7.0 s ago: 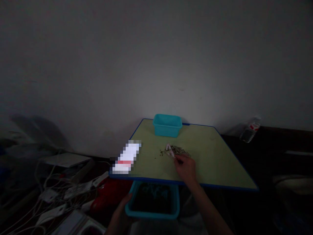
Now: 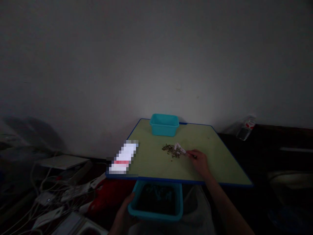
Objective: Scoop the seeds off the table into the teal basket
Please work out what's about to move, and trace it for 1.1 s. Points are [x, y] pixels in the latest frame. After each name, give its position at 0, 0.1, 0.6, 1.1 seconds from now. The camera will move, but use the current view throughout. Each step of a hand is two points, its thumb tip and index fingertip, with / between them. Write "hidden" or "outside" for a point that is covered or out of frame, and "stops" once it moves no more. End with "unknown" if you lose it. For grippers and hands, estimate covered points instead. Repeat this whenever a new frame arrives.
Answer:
small translucent plastic scoop: [180, 149] [180, 149] [175, 151] [165, 149]
right hand: [189, 154]/[184, 153] [189, 154]/[185, 153] [184, 156]/[180, 154] [172, 154]/[169, 154]

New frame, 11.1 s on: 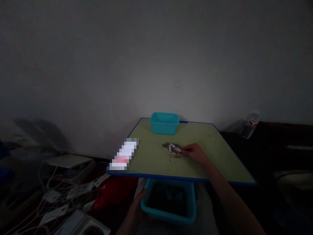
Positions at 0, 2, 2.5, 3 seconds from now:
small translucent plastic scoop: [175, 149] [189, 149] [186, 152] [180, 155]
right hand: [183, 152]/[180, 151] [198, 154]/[195, 154] [195, 156]/[192, 156] [189, 160]/[186, 159]

